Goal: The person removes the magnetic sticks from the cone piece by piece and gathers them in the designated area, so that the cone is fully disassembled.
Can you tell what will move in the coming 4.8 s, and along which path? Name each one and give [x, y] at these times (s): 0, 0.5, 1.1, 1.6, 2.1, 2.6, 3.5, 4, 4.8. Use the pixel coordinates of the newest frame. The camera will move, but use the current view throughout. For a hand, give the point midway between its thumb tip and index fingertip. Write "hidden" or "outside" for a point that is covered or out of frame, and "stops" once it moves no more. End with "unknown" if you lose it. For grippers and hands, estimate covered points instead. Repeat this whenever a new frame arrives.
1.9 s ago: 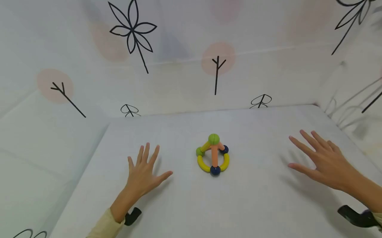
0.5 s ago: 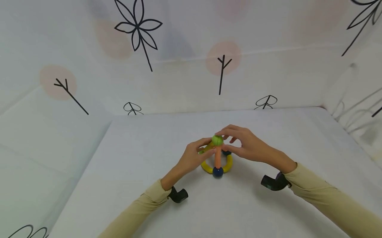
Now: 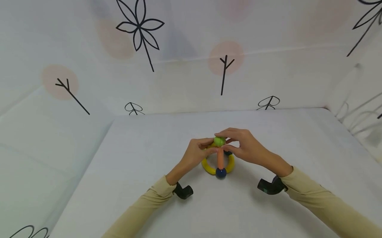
green magnetic ball: [220, 141] [220, 142] [220, 142] [219, 141] [220, 144] [219, 142] [237, 134] [242, 137] [247, 136]
straight orange magnetic stick: [220, 159] [220, 159] [223, 160] [223, 159] [224, 162] [227, 162] stops
straight yellow magnetic stick: [212, 145] [212, 147] [213, 147] [213, 146] [214, 148] [215, 150] [215, 151] [214, 151] [194, 153]
left hand: [225, 145] [226, 147] [225, 146] [224, 146] [224, 148] [229, 151] [224, 151] [224, 150] [196, 148]
right hand: [224, 143] [222, 145] [222, 145] [223, 143] [223, 146] [223, 142] [242, 134] [246, 137] [253, 136]

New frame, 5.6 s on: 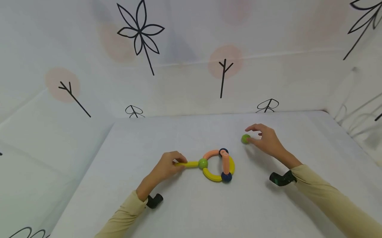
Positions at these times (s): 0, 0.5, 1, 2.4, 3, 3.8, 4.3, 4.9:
straight orange magnetic stick: [226, 164] [226, 164] [226, 163] [236, 178] [246, 183] [247, 185] [248, 185] [249, 182]
straight yellow magnetic stick: [187, 165] [191, 165] [195, 166] [195, 166] [195, 166] [195, 166] [189, 170] [182, 174]
straight orange magnetic stick: [223, 153] [223, 153] [223, 152] [224, 143] [220, 137] [223, 134] [225, 138] [222, 138]
left hand: [191, 166] [207, 161] [229, 154] [231, 138] [226, 130] [230, 137] [237, 166] [239, 167]
right hand: [253, 135] [243, 145] [231, 157] [243, 182] [258, 191] [256, 190] [256, 188] [258, 185]

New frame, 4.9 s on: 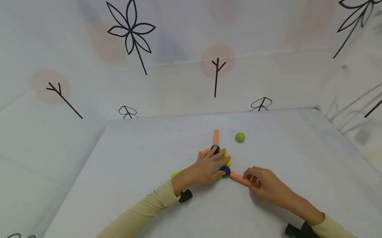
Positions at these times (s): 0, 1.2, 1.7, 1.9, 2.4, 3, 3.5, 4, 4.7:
straight orange magnetic stick: [243, 180] [245, 180] [250, 186] [255, 182] [263, 164] [267, 148] [266, 138] stops
straight yellow magnetic stick: [176, 175] [184, 173] [182, 171] [182, 171] [181, 169] [180, 167] [175, 168] [171, 169] [188, 178]
straight orange magnetic stick: [216, 137] [216, 137] [215, 136] [215, 136] [217, 137] [218, 137] [218, 137] [218, 137] [208, 136]
left hand: [234, 166] [237, 173] [234, 170] [234, 170] [232, 171] [229, 172] [226, 171] [224, 171] [224, 168]
right hand: [252, 183] [253, 183] [258, 189] [264, 187] [272, 167] [278, 150] [276, 139] [280, 137] [276, 140]

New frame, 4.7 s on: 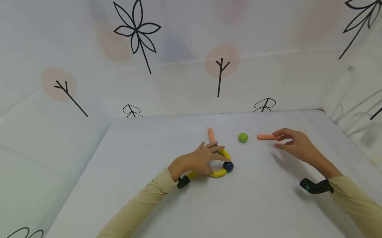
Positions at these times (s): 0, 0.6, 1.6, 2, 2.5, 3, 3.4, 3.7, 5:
straight yellow magnetic stick: [190, 177] [202, 191] [230, 181] [231, 176] [232, 176] [249, 176] [261, 171] [268, 163] [273, 147]
straight orange magnetic stick: [211, 136] [185, 142] [165, 170] [169, 170] [171, 170] [168, 171] hidden hidden hidden
ring of curved magnetic sticks and balls: [215, 162] [207, 160] [205, 160] [204, 159] [204, 159] [202, 158] hidden hidden [203, 158]
left hand: [226, 168] [222, 161] [223, 169] [225, 168] [225, 167] [223, 165] unknown
right hand: [280, 141] [255, 163] [236, 188] [241, 183] [243, 183] [261, 183] [274, 173] [280, 165] [286, 147]

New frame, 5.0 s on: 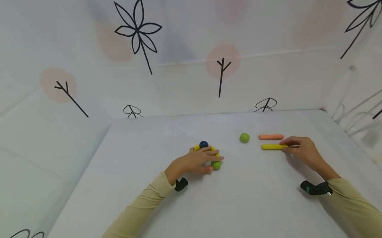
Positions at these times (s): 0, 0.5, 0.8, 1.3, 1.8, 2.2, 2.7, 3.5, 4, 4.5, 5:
straight orange magnetic stick: hidden [187, 176] [189, 186] [200, 192] [228, 184] [234, 182] [237, 175] [238, 175] [238, 173] [243, 174] [262, 176]
left hand: [225, 164] [223, 163] [224, 162] [222, 166] [217, 163] [224, 170] [228, 168] unknown
right hand: [288, 147] [289, 145] [277, 150] [249, 171] [233, 186] [241, 184] [247, 178] [249, 180] [251, 180] [256, 180] [274, 179]

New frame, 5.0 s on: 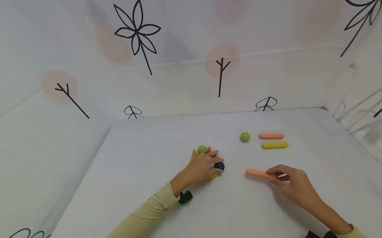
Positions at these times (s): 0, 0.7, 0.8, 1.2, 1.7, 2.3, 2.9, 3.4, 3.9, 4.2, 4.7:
straight orange magnetic stick: [261, 175] [276, 162] [277, 160] [279, 157] [281, 157] [281, 156] [277, 156] stops
ring of curved magnetic sticks and balls: [205, 164] [206, 164] [205, 164] [205, 165] [206, 168] [205, 173] [208, 174] [210, 177] [212, 179] stops
left hand: [229, 167] [229, 167] [228, 167] [228, 167] [225, 164] [220, 178] [221, 171] [220, 162] [221, 163] [221, 163] [214, 159]
right hand: [275, 178] [291, 164] [292, 162] [294, 158] [293, 157] [292, 155] [266, 163] [243, 167] [225, 167] [226, 167] [231, 169]

